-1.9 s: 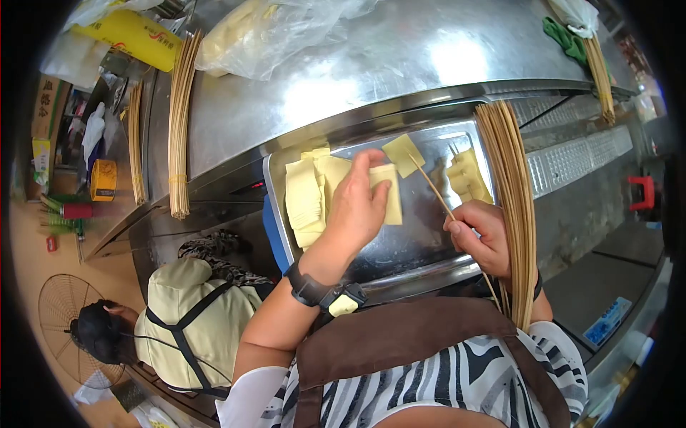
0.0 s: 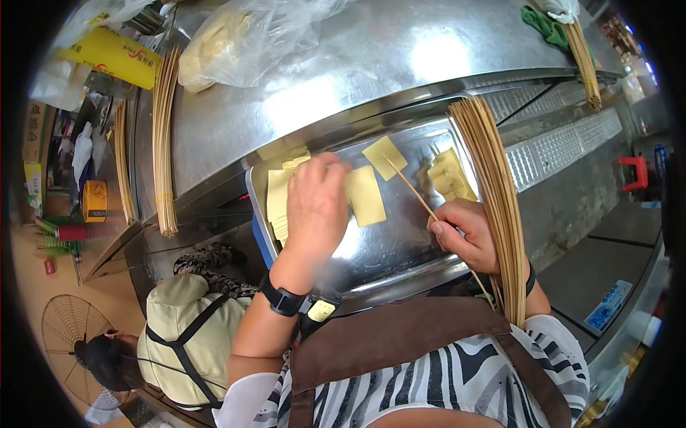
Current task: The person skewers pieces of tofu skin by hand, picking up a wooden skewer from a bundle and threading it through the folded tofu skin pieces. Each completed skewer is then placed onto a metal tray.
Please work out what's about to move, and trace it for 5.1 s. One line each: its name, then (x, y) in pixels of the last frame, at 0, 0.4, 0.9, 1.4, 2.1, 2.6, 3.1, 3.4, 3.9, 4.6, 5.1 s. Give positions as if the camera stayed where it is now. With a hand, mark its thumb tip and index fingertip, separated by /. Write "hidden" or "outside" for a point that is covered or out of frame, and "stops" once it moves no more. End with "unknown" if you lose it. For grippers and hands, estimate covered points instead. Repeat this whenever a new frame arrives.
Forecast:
wooden skewer: (441, 224) (440, 224) (440, 224) (440, 226) (441, 224) (441, 225) (442, 225) (442, 225) (439, 225) (436, 231) (433, 239)
yellow tofu skin piece: hidden hidden hidden hidden hidden hidden hidden hidden (364, 183) (356, 171) (354, 154)
left hand: (339, 183)/(338, 172) (355, 188)/(358, 172) (352, 190)/(354, 182) (358, 188)/(361, 174) (357, 185)/(361, 179) (363, 195)/(363, 185) (368, 223)/(368, 216) (365, 219)/(365, 217) (351, 171)/(350, 163) (346, 162)/(356, 155) (345, 152)/(350, 144)
right hand: (436, 226)/(437, 231) (438, 226)/(437, 231) (438, 226)/(438, 231) (436, 227)/(436, 231) (437, 227)/(440, 232) (438, 227)/(440, 232) (436, 228)/(439, 230) (436, 229)/(439, 231) (435, 227)/(436, 232) (431, 237)/(437, 241) (428, 243)/(434, 246)

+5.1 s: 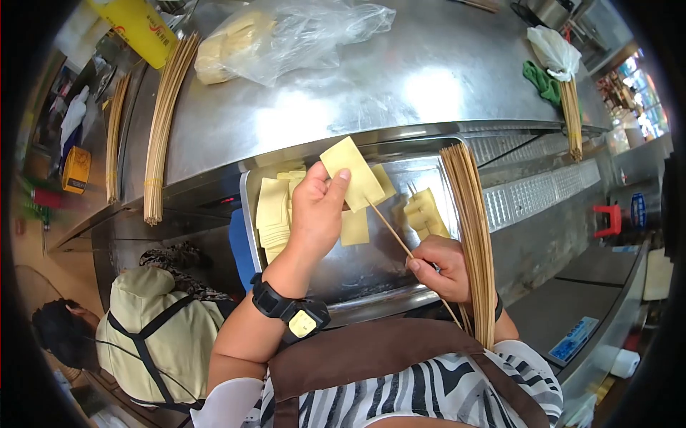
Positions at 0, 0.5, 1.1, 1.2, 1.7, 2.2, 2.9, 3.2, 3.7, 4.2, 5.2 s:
bundle of wooden skewers: (476, 239) (475, 234) (475, 234) (475, 234) (476, 233) (478, 233) (489, 232) (498, 230) (476, 233) (497, 233) (493, 233)
wooden skewer: (416, 261) (414, 255) (414, 252) (413, 251) (417, 252) (418, 252) (430, 261) (443, 258) hidden hidden hidden
yellow tofu skin piece: (353, 174) (356, 171) (375, 193) (375, 193) (385, 195) (390, 201) (408, 218) (424, 209) (450, 209) stops
left hand: (345, 171)/(350, 165) (352, 180)/(354, 167) (363, 189)/(361, 170) (364, 190)/(367, 177) (367, 185)/(369, 171) (372, 193)/(370, 188) (395, 201)/(406, 201) (408, 193)/(416, 197) (423, 191)/(413, 185) (432, 196)/(424, 200) (342, 239)/(352, 225)
right hand: (411, 264)/(416, 268) (413, 259)/(417, 264) (412, 258)/(415, 262) (412, 258)/(416, 262) (414, 255)/(414, 261) (415, 254)/(415, 259) (418, 254)/(425, 249) (422, 281)/(421, 271) (405, 272)/(404, 268) (432, 247)/(421, 245) (425, 257)/(426, 259)

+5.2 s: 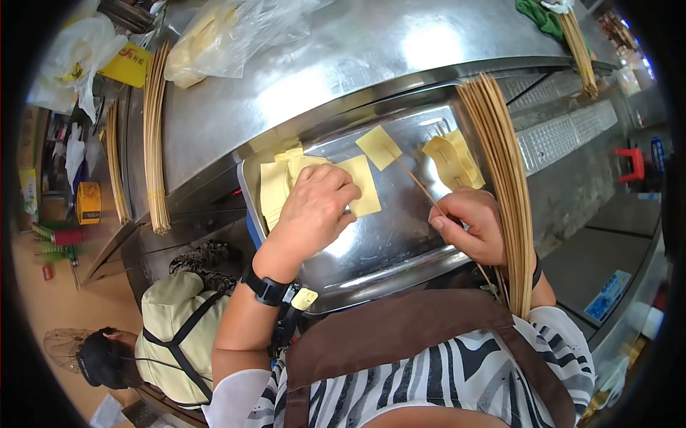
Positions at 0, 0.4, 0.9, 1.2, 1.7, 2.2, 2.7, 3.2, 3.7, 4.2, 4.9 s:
bundle of wooden skewers: (512, 186) (510, 189) (507, 189) (505, 189) (503, 189) (501, 190) (500, 190) (501, 188) (500, 191) stops
wooden skewer: (450, 223) (444, 218) (440, 217) (439, 217) (438, 217) (436, 217) (434, 218) (436, 215) (432, 221) (426, 225) (430, 220)
yellow tofu skin piece: hidden hidden hidden hidden hidden (362, 176) (351, 180) (361, 168) (349, 162) (345, 147) (370, 161)
left hand: (348, 212)/(356, 196) (355, 212)/(357, 206) (354, 204)/(353, 204) (364, 212)/(361, 198) (361, 208)/(361, 206) (354, 189)/(351, 190) (373, 216)/(371, 202) (346, 181)/(347, 178) (340, 152)/(353, 141) (344, 147)/(350, 132) (364, 158)/(349, 131)

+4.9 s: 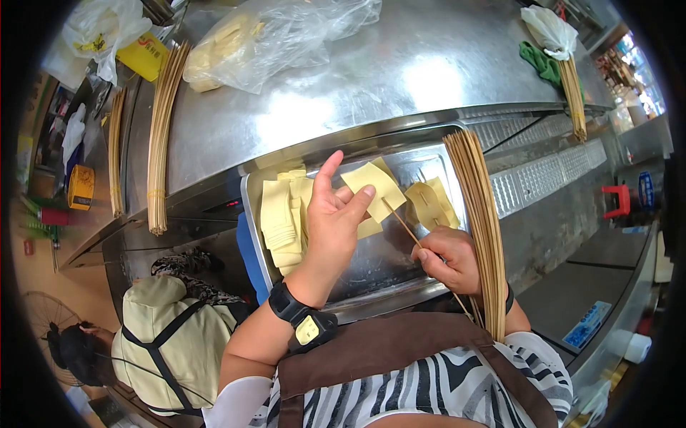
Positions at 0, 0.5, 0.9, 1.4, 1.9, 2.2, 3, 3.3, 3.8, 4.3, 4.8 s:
bundle of wooden skewers: (483, 227) (484, 225) (483, 225) (486, 223) (498, 219) (487, 222) (476, 228) (474, 228) (497, 221) stops
wooden skewer: (422, 249) (425, 248) (423, 246) (428, 248) (439, 250) (453, 258) hidden hidden hidden hidden hidden
wooden skewer: hidden hidden hidden hidden hidden hidden hidden (460, 229) (438, 245) (434, 240) (433, 243)
yellow tofu skin piece: (374, 192) (389, 205) (381, 191) (393, 205) (407, 212) (423, 203) (434, 197) stops
left hand: (368, 188)/(356, 161) (381, 201)/(382, 183) (366, 182)/(366, 169) (396, 208)/(390, 183) (408, 208)/(411, 190) (418, 201)/(414, 187) (439, 170)/(433, 179) (435, 175)/(428, 182) (374, 224)/(373, 212) (361, 235)/(364, 228) (363, 232)/(362, 233)
right hand: (421, 254)/(421, 258) (423, 251)/(423, 256) (421, 251)/(421, 255) (424, 246)/(422, 254) (426, 249)/(433, 241) (418, 277)/(415, 271) (407, 266)/(406, 262) (409, 262)/(407, 255) (434, 251)/(432, 255) (435, 247)/(429, 251) unknown

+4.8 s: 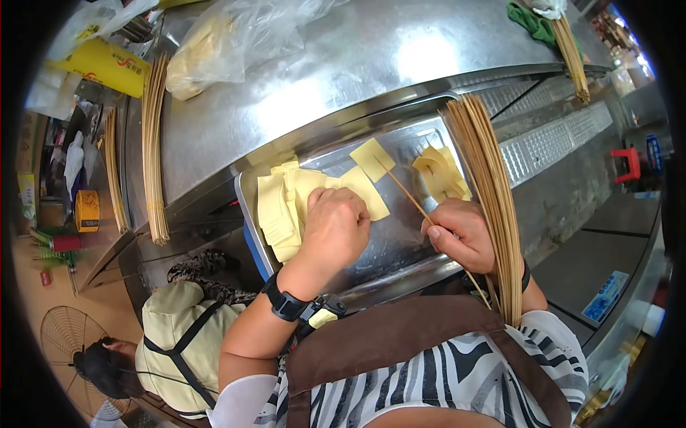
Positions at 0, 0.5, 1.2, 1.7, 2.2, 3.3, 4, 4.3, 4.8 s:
wooden skewer: (434, 224) (432, 227) (422, 237) (420, 230) (419, 228) (430, 225) (443, 233) (471, 237) hidden
yellow tofu skin piece: (350, 189) (356, 176) (354, 157) (369, 163) (379, 174) (396, 181) (406, 195) (423, 180) (428, 178)
left hand: (364, 217)/(362, 219) (332, 171)/(336, 172) (335, 158)/(342, 145) (359, 174)/(353, 147) (357, 171)/(358, 155) (381, 182)/(372, 164) (406, 183)/(410, 169) (423, 175)/(416, 161) (444, 157)/(442, 162)

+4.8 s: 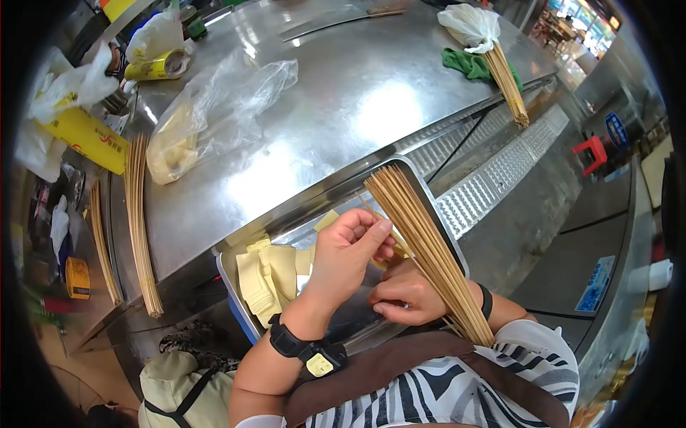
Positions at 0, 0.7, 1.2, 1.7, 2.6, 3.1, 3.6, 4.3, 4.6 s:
bundle of wooden skewers: (431, 250) (456, 241) (441, 243) (432, 246) (432, 249) (433, 248) (433, 249) (436, 246) (438, 244)
wooden skewer: (411, 256) (399, 271) (392, 281) (381, 284) (381, 285) (381, 282) (383, 283) (387, 283) (389, 287)
yellow tofu skin piece: hidden hidden (331, 260) (306, 235) (315, 238) (328, 241) (331, 242) (355, 260) (352, 258)
left hand: (385, 223)/(385, 227) (322, 292)/(326, 266) (322, 276)/(326, 263) (294, 239)/(296, 234) (316, 248)/(306, 231) (320, 243)/(316, 223) (313, 237)/(312, 222) (355, 262)/(348, 245) (345, 248)/(353, 239)
right hand: (379, 308)/(382, 306) (396, 287)/(393, 281) (388, 285)/(389, 285) (382, 292)/(384, 292) (383, 293)/(385, 293) (383, 291)/(385, 292) (383, 290)/(385, 291) (384, 287)/(389, 288) (383, 289)/(385, 278)

